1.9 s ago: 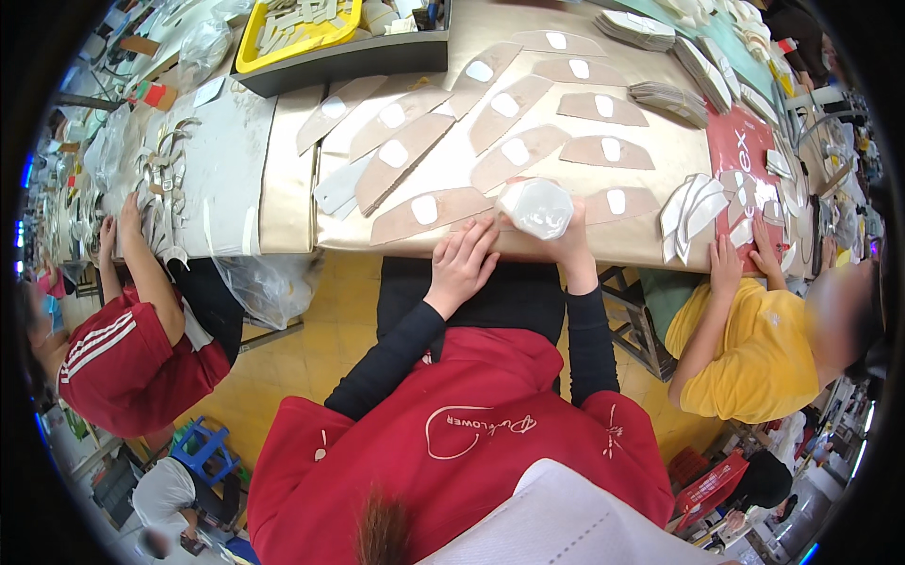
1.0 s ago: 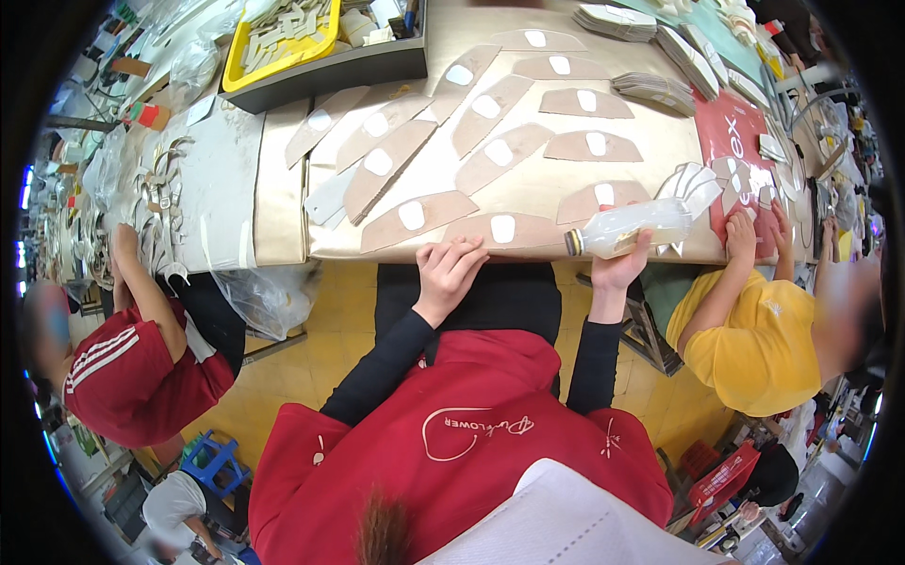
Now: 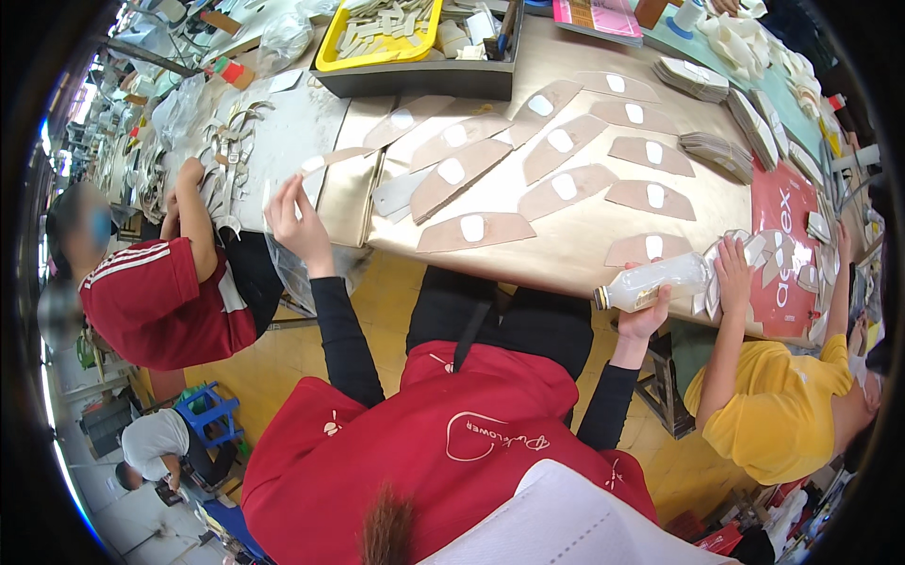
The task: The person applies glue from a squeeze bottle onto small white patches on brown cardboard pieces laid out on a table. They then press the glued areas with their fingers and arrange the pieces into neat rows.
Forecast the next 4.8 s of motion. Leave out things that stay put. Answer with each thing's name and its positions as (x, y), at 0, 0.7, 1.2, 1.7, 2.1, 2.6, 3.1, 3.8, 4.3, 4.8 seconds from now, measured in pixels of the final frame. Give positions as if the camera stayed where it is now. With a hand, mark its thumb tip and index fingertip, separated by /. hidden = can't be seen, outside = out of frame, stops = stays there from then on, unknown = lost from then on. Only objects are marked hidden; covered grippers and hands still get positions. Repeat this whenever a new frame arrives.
translucent glue squeeze bottle: (652, 282) (653, 278) (609, 260) (619, 258) (617, 256) (613, 256) (617, 254) (648, 295) (593, 242) (592, 235)
brown cardboard piece with white patch: (317, 164) (329, 204) stops
brown cardboard piece with white patch: (472, 229) (474, 229) (478, 244) (386, 179) (314, 181) stops
brown cardboard piece with white patch: (451, 171) (451, 171) (451, 171) (451, 171) (451, 171) (451, 171) (449, 171) (557, 247) stops
left hand: (302, 188)/(302, 178) (454, 249)/(438, 224) (451, 244)/(445, 231) (378, 207)/(376, 190) (304, 194)/(294, 178) (494, 209)/(493, 190) (453, 193)/(433, 162) (542, 266)/(546, 243) (526, 252)/(532, 233) (530, 246)/(532, 239)
right hand: (670, 285)/(653, 257) (669, 279)/(653, 252) (621, 259)/(603, 234) (632, 258)/(612, 234) (631, 254)/(612, 231) (631, 255)/(609, 229) (638, 253)/(609, 228) (654, 310)/(653, 262) (562, 242)/(578, 230) (561, 245)/(574, 224)

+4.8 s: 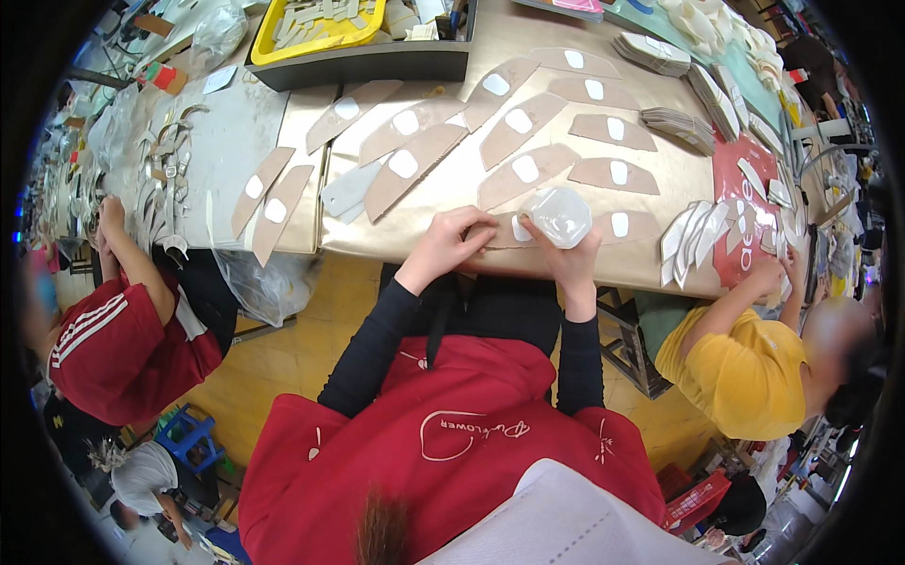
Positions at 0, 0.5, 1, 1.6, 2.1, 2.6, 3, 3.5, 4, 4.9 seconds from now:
translucent glue squeeze bottle: (557, 218) (551, 236) (559, 233) (628, 255) (627, 251) (624, 252) (622, 264) (582, 242) (551, 233) (537, 240)
brown cardboard piece with white patch: (519, 229) (511, 229) (516, 227) (509, 226) (279, 115) (274, 129) stops
brown cardboard piece with white patch: (403, 164) (403, 164) (403, 164) (403, 164) (403, 164) (403, 165) (470, 192) (510, 240) (506, 240) (495, 244)
left hand: (492, 233)/(494, 225) (491, 231)/(494, 223) (490, 231)/(493, 221) (466, 224)/(477, 210) (251, 137)/(248, 121) (390, 183)/(376, 163) (443, 205)/(443, 187) (486, 231)/(485, 222) (485, 231)/(482, 231) (483, 226)/(480, 228)
right hand: (525, 230)/(538, 208) (524, 238)/(534, 216) (528, 238)/(541, 219) (648, 259)/(630, 233) (650, 256)/(630, 228) (644, 256)/(625, 228) (641, 271)/(623, 236) (552, 241)/(573, 216) (514, 242)/(526, 223) (503, 241)/(517, 217)

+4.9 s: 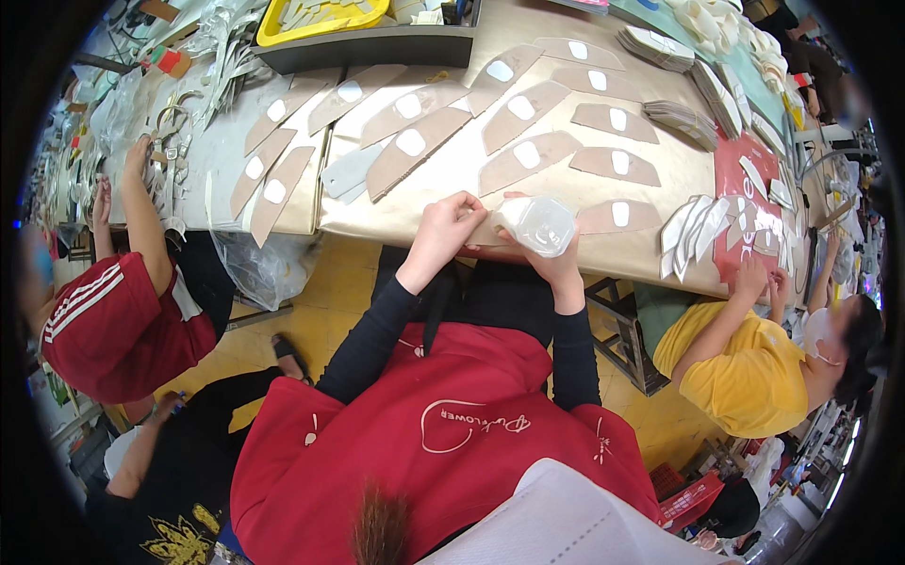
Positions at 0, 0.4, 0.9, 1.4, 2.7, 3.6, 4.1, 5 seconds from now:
translucent glue squeeze bottle: (537, 226) (548, 227) (602, 229) (607, 241) (559, 205) (565, 212) stops
brown cardboard piece with white patch: (495, 229) (504, 226) (509, 225) (431, 215) hidden hidden hidden hidden
brown cardboard piece with white patch: (410, 143) (410, 143) (410, 143) (410, 143) (416, 126) (479, 189) stops
left hand: (483, 212)/(480, 214) (483, 211)/(480, 214) (483, 211)/(480, 215) (392, 219)/(396, 207) (408, 146)/(401, 128) (479, 182)/(465, 180) (472, 182)/(459, 179) (456, 196)/(457, 178)
right hand: (503, 227)/(517, 202) (514, 235)/(528, 212) (580, 225)/(600, 200) (627, 244)/(605, 214) (560, 205)/(553, 189) (571, 211)/(564, 189) stops

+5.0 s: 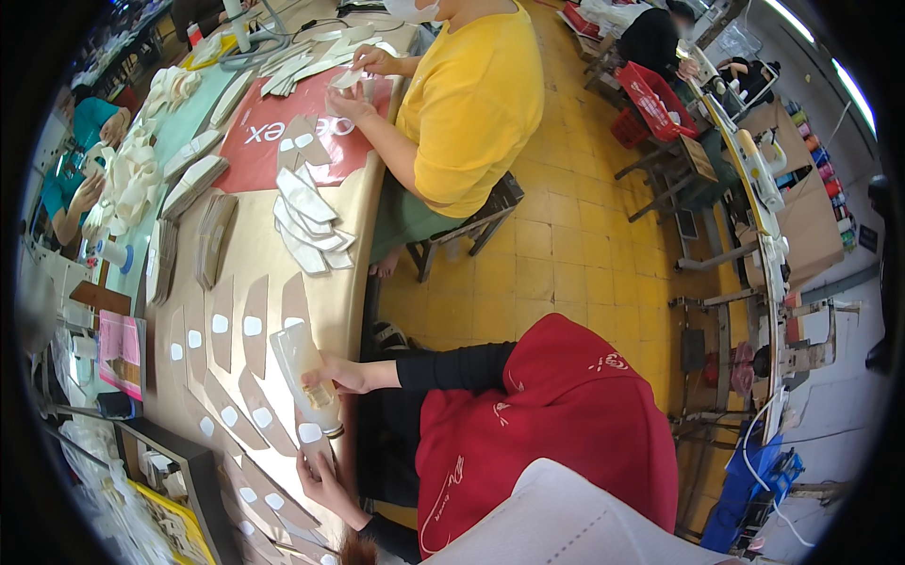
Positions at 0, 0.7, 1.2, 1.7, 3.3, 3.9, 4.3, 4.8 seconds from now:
translucent glue squeeze bottle: (307, 377) (295, 386) (302, 415) (306, 411) (350, 293) (334, 327) (276, 438) (282, 476)
brown cardboard piece with white patch: (310, 432) (308, 440) (307, 457) (306, 455) (296, 465) stops
brown cardboard piece with white patch: (274, 501) (274, 501) (274, 501) (274, 501) (280, 501) (301, 484) (313, 480) (316, 479)
left hand: (315, 455)/(302, 449) (326, 443)/(306, 438) (324, 443)/(307, 438) (325, 443)/(308, 437) (309, 501)/(298, 510) (319, 502)/(308, 498) (322, 499)/(320, 491) (324, 496)/(324, 488)
right hand: (302, 379)/(293, 375) (301, 417)/(285, 399) (313, 437)/(293, 425) (315, 430)/(296, 421) (343, 297)/(330, 284) (325, 335)/(311, 310) (295, 469)/(275, 451) (302, 492)/(276, 480)

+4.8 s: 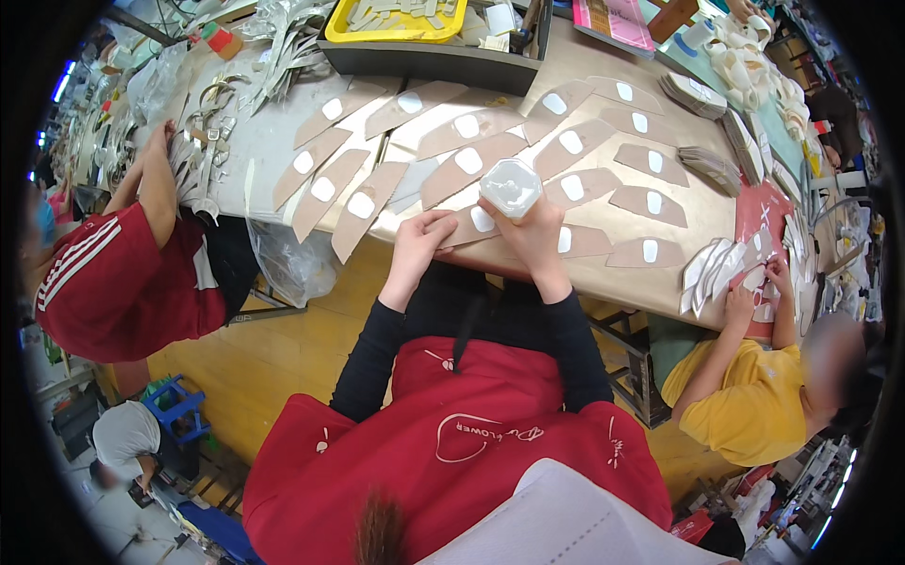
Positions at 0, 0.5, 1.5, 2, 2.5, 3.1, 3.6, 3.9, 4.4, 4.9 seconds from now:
translucent glue squeeze bottle: (509, 191) (510, 216) (525, 190) (582, 230) (611, 265) (608, 262) (605, 263) (606, 263) (600, 260) (501, 142)
brown cardboard piece with white patch: (468, 161) (468, 161) (468, 161) (468, 161) (468, 161) (468, 161) (467, 160) (470, 163) (461, 178) (461, 181)
left hand: (453, 219)/(455, 217) (459, 221)/(460, 217) (469, 211)/(472, 209) (456, 220)/(457, 215) (448, 230)/(445, 219) (446, 192)/(434, 168) (445, 189)/(435, 172) (445, 190)/(437, 171) (437, 201)/(430, 186) (440, 183)/(435, 192)
right hand: (483, 208)/(505, 182) (491, 235)/(498, 205) (496, 210)/(508, 186) (574, 237)/(566, 203) (626, 271)/(606, 240) (618, 267)/(601, 238) (615, 268)/(600, 238) (615, 268)/(599, 238) (599, 265)/(595, 235) (465, 156)/(486, 134)

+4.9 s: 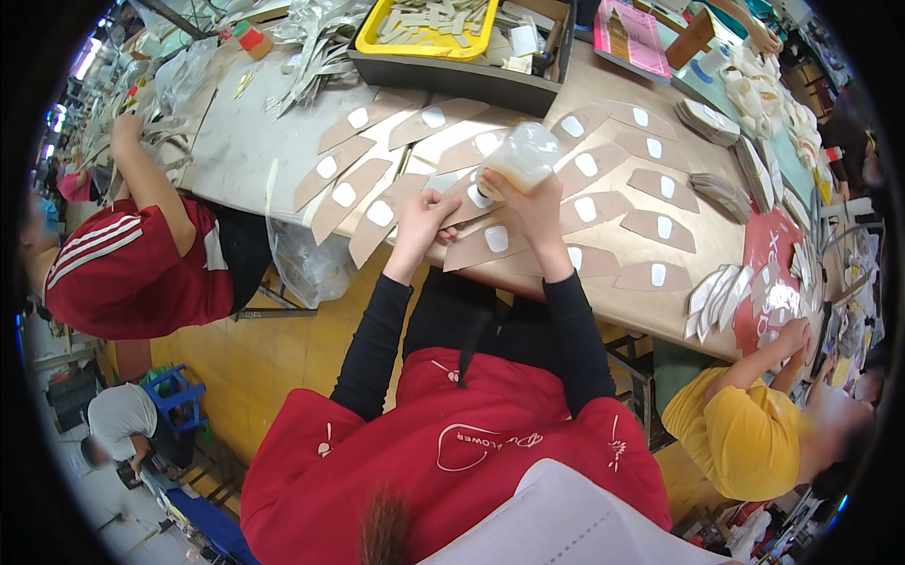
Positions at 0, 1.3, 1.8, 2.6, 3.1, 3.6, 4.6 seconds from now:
translucent glue squeeze bottle: (519, 161) (502, 181) (503, 191) (514, 202) (485, 170) (619, 207) (461, 179)
brown cardboard piece with white patch: (478, 196) (474, 199) (472, 201) (477, 197) (472, 205) (485, 202) (469, 215)
right hand: (484, 173)/(505, 153) (479, 202)/(490, 172) (482, 202)/(496, 173) (489, 211)/(498, 190) (460, 193)/(477, 156) (612, 202)/(619, 181) (464, 195)/(480, 165)

